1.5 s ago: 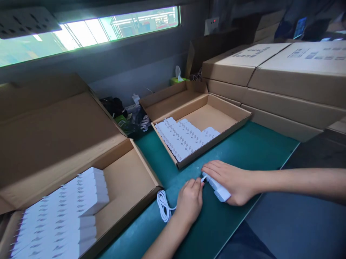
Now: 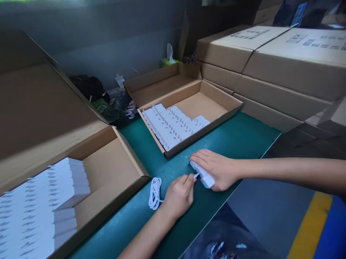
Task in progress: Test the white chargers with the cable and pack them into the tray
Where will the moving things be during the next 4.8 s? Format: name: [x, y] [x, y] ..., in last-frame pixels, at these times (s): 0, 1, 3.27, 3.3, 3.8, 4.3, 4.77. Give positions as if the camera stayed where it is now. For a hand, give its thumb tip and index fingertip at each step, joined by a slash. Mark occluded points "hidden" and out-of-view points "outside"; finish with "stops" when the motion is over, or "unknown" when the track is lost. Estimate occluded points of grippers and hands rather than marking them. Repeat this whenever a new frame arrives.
coiled white cable: [155, 194] [159, 200] [138, 209] [139, 209] [141, 209] [144, 207] [140, 210]
bunch of white chargers: [203, 175] [203, 175] [177, 126] [177, 126] hidden hidden hidden
bunch of three white chargers: [72, 184] [72, 184] [72, 184] [72, 184] [76, 197] [85, 199] [79, 204]
left hand: [194, 182]/[196, 179] [199, 192]/[202, 187] [170, 202]/[174, 199] [171, 202]/[174, 198] [173, 202]/[174, 200] [173, 199]/[174, 199] [171, 200]/[173, 199]

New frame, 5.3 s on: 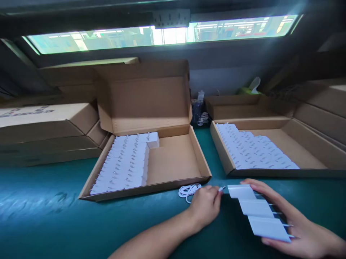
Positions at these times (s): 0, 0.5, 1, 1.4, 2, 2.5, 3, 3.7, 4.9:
coiled white cable: [190, 191] [191, 187] [191, 187] [192, 187] [191, 185] [193, 192] [194, 193] [194, 193] [198, 203]
bunch of three white chargers: [197, 178] [261, 204] [250, 211] stops
left hand: [221, 193]/[225, 195] [225, 193]/[226, 195] [226, 197]/[227, 197] [229, 200]/[229, 198] [225, 201]/[226, 201] [233, 214]/[237, 210] [236, 214]/[238, 208] [239, 212]/[240, 206] [247, 230]/[247, 226]

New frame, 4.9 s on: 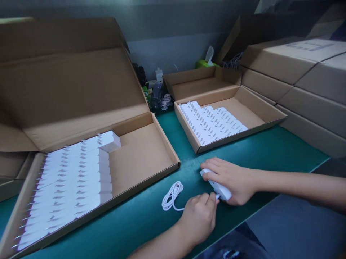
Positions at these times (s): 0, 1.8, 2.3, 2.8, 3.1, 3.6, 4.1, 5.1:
coiled white cable: [172, 196] [162, 193] [163, 195] [165, 195] [166, 194] [169, 193] [169, 193] [160, 194]
bunch of three white chargers: [216, 185] [243, 105] [231, 115] [221, 124] hidden hidden hidden hidden
bunch of white chargers: hidden hidden hidden [92, 206] [92, 206] [92, 207] [127, 183] [173, 166]
left hand: [216, 203]/[216, 198] [198, 190]/[203, 191] [200, 193]/[203, 192] [203, 195]/[205, 193] [205, 196]/[203, 195] [206, 195]/[204, 191] [207, 195]/[204, 190] [192, 184]/[197, 182]
right hand: [227, 196]/[206, 181] [245, 115]/[250, 88] unknown

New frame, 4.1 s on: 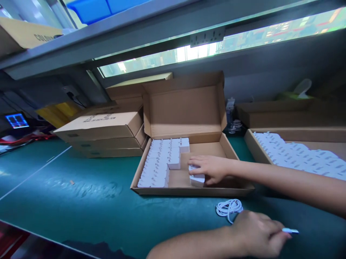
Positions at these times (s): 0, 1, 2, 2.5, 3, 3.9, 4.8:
coiled white cable: [229, 208] [225, 201] [231, 194] [230, 193] [230, 194] [232, 198] [236, 203]
bunch of white chargers: [197, 175] [259, 178] [318, 230] [306, 232] [305, 232] stops
left hand: [293, 242]/[285, 235] [269, 213]/[277, 216] [278, 208]/[279, 209] [279, 214]/[278, 212] [280, 213]/[279, 212] [293, 230]/[293, 227] [298, 248]/[303, 245]
right hand: [206, 186]/[190, 175] [268, 198]/[253, 152] outside/[292, 200] [328, 258]/[282, 204] [327, 256]/[283, 207] [328, 255]/[282, 204] [323, 254]/[283, 204]

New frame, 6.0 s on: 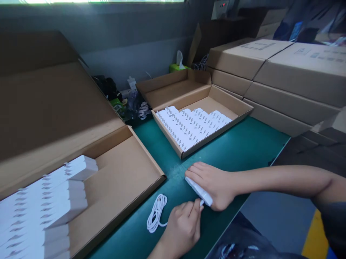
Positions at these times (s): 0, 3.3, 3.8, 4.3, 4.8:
coiled white cable: [157, 213] hidden hidden [149, 214] [148, 218]
bunch of white chargers: [199, 191] [223, 120] [223, 120] hidden hidden
pair of white chargers: [65, 201] [65, 201] [65, 201] [67, 216] [76, 210]

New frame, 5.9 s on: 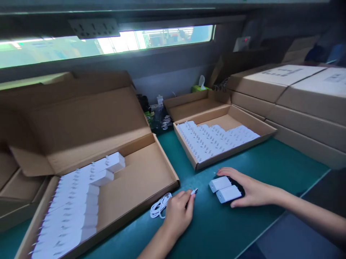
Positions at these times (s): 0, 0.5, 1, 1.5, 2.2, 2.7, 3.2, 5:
pair of white chargers: [225, 189] [205, 195] [205, 197] [201, 198] [204, 197] [207, 196] [206, 196] hidden
left hand: [194, 196]/[197, 194] [195, 197]/[198, 194] [196, 194]/[198, 190] [193, 200]/[197, 194] [202, 205]/[205, 200] [201, 205]/[205, 202] [192, 199]/[196, 194] [194, 202]/[197, 201]
right hand: [234, 206]/[218, 176] [211, 208]/[201, 188] [208, 211]/[199, 188] [207, 208]/[200, 186] [206, 207]/[200, 185] [205, 208]/[201, 188] [209, 213]/[197, 184] unknown

